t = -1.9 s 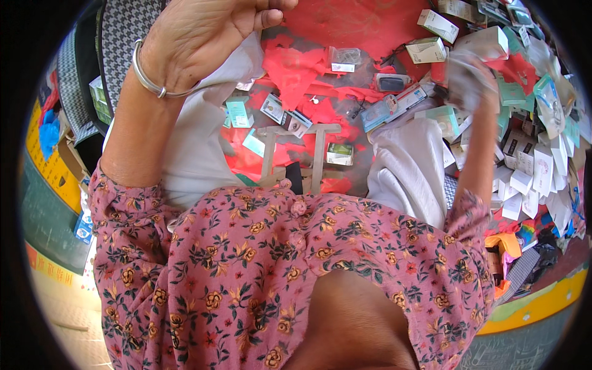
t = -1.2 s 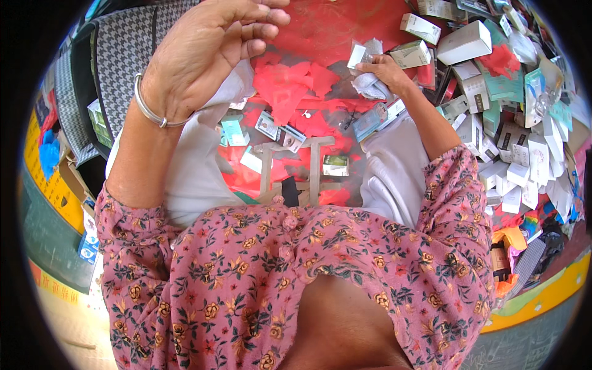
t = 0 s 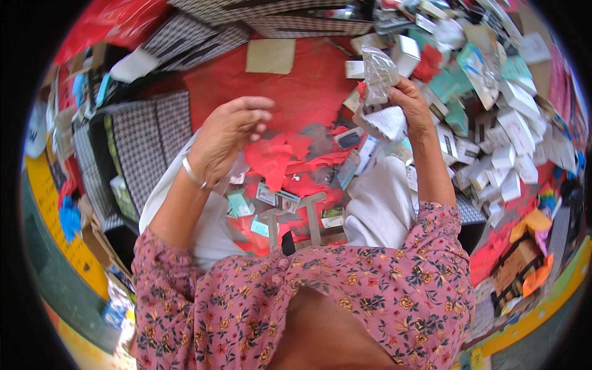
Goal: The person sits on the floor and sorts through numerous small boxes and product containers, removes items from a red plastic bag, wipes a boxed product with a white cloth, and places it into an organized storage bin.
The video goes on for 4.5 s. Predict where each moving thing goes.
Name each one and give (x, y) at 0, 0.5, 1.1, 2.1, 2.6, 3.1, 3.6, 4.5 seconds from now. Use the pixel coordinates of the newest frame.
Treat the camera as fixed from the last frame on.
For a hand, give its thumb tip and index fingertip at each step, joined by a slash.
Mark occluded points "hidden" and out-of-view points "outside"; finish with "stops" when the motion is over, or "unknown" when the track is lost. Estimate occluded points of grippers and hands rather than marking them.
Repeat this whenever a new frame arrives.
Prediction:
white cloth: (384, 123) (324, 157) (329, 133) (316, 134) (341, 99) (397, 23) (256, 129) (265, 100)
clear plastic bag: (378, 74) (284, 121) (285, 104) (286, 92) (322, 47) hidden hidden hidden
green and white product box: (353, 100) (353, 100) (353, 100) (353, 100) (353, 100) (353, 100) (353, 100) (364, 95)
left hand: (259, 111)/(270, 104) (273, 103)/(280, 106) (266, 106)/(270, 106) (256, 103)/(263, 108) (247, 103)/(253, 105) (223, 92)/(230, 94) (271, 122)/(258, 92) (252, 102)/(257, 96)
right hand: (386, 89)/(380, 82) (301, 125)/(291, 125) (314, 97)/(309, 97) (304, 102)/(298, 100) (346, 57)/(341, 58) outside (244, 85)/(241, 90) (365, 93)/(359, 90)

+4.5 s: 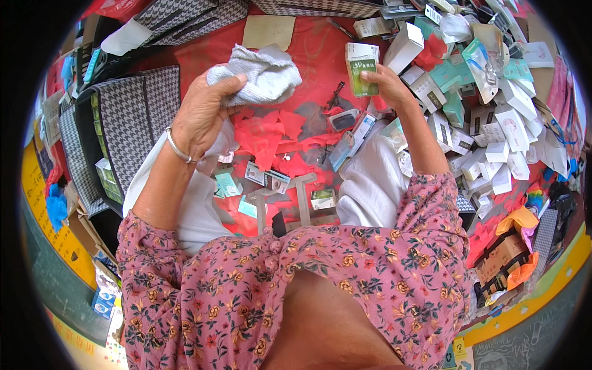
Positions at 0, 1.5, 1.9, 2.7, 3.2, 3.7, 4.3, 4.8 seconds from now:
white cloth: (259, 75) (286, 146) (285, 146) (287, 153) (291, 154) (289, 155) (284, 157) (292, 156)
green and white product box: (372, 28) (372, 28) (375, 25) (315, 107) stops
green and white product box: (363, 77) (286, 73) stops
green and white product box: (363, 52) (322, 54) (290, 53) stops
large white box: (403, 48) (403, 48) (403, 48) (403, 48) (404, 40) (388, 47) (399, 16) outside
left hand: (245, 77)/(250, 71) (275, 155)/(285, 129) (275, 155)/(284, 128) (272, 161)/(284, 135) (278, 161)/(286, 136) (276, 163)/(284, 140) (270, 164)/(281, 140) (278, 161)/(288, 139)
right hand: (361, 76)/(355, 72) (324, 54)/(324, 56) (351, 36)/(354, 34) (346, 47)/(356, 49) (387, 45)/(408, 52) (383, 47)/(398, 47) (435, 66)/(438, 66) (416, 88)/(431, 77)

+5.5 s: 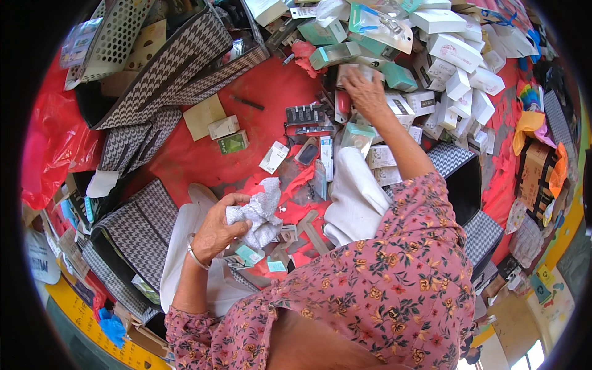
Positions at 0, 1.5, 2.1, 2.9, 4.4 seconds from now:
white cloth: (258, 214) (238, 209) (219, 224) (172, 320) (281, 165)
teal box: (399, 77) (369, 98) (352, 88) hidden hidden
left hand: (249, 226)/(251, 203) (231, 221)/(231, 194) (193, 244)/(194, 217) (159, 347)/(155, 340) (188, 165)/(198, 151)
right hand: (357, 88)/(346, 75) (353, 118)/(348, 107) (364, 153)/(362, 149) (378, 234)/(379, 228) (273, 132)/(274, 110)

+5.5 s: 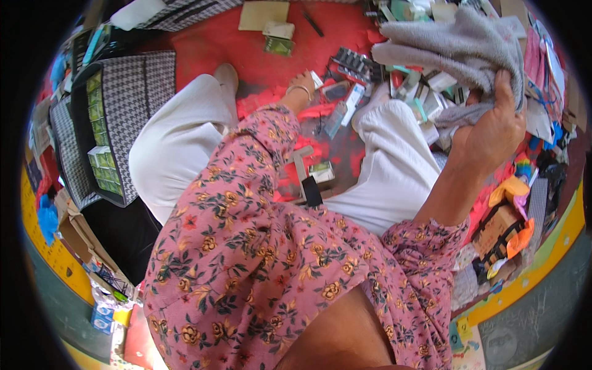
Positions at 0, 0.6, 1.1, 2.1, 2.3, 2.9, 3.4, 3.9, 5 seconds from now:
white cloth: (458, 54) (441, 69) (439, 43) (460, 59) (422, 9) (453, 61) (480, 73) (444, 61) (463, 53)
green and white product box: (314, 80) (374, 46) (401, 53) (411, 40) (405, 66) (474, 112) (456, 101) (416, 52) (427, 61)
left hand: (310, 95)/(304, 74) (352, 37)/(354, 9) (401, 14)/(397, 13) outside/(409, 11) (380, 3)/(409, 17) (398, 94)/(408, 21) (395, 118)/(424, 25) (381, 74)/outside (398, 87)/(407, 6)
right hand: (508, 76)/(508, 71) (477, 48)/(474, 42) (449, 30)/(440, 14) (488, 42)/(480, 30) (413, 16)/(424, 6) (481, 21)/(473, 19) (499, 41)/(491, 46) (464, 23)/(446, 29) (469, 23)/(462, 30)

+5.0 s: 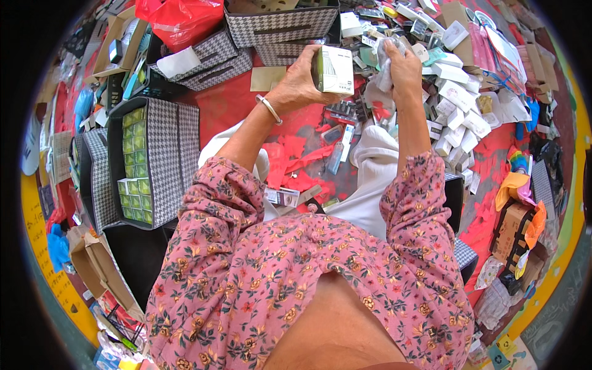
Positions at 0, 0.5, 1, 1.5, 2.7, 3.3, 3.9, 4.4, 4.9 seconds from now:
white cloth: (384, 65) (357, 54) (356, 48) (370, 77) (348, 62) (306, 76) (305, 90) (341, 84) (336, 83)
green and white product box: (333, 70) (329, 59) (334, 68) (323, 75) (323, 76) (305, 63) (289, 53) (326, 66) (308, 67)
left hand: (341, 98)/(333, 51) (334, 78)/(318, 30) (339, 88)/(336, 55) (323, 58)/(323, 57) (327, 66)/(335, 64) (306, 63)/(319, 63) (279, 54)/(296, 49) (306, 54)/(326, 56) (302, 48)/(320, 50)
right hand: (375, 42)/(381, 51) (336, 76)/(340, 45) (349, 53)/(350, 42) (379, 36)/(369, 46) (344, 46)/(348, 40) (318, 80)/(307, 68) (315, 88)/(308, 77) (350, 46)/(345, 44) (338, 51)/(334, 49)

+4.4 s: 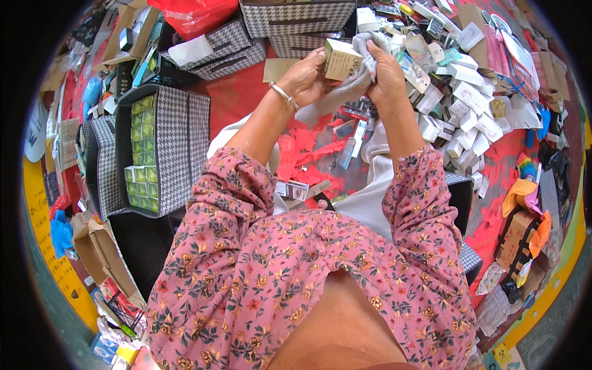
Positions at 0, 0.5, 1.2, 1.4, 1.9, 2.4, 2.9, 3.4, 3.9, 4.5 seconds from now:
white cloth: (356, 79) (351, 78) (365, 45) (384, 45) (326, 71) (386, 50) (347, 79) (325, 79) (332, 97) (328, 97)
green and white product box: (341, 60) (324, 60) (331, 63) (333, 62) (316, 50) (326, 59) (261, 33) (290, 70) (325, 43) (230, 49)
left hand: (322, 47)/(342, 50) (319, 40)/(337, 43) (315, 49)/(338, 49) (311, 42)/(342, 49) (301, 44)/(328, 43) (309, 53)/(331, 51) (241, 32)/(262, 21) (279, 97)/(275, 63) (260, 41)/(268, 41) (226, 46)/(215, 46)
right hand: (367, 41)/(362, 39) (355, 46)/(351, 43) (361, 50)/(366, 41) (381, 39)/(386, 37) (333, 72)/(329, 59) (373, 39)/(380, 36) (334, 73)/(341, 68) (325, 44)/(317, 54) (342, 43)/(335, 46) (322, 59)/(322, 58)

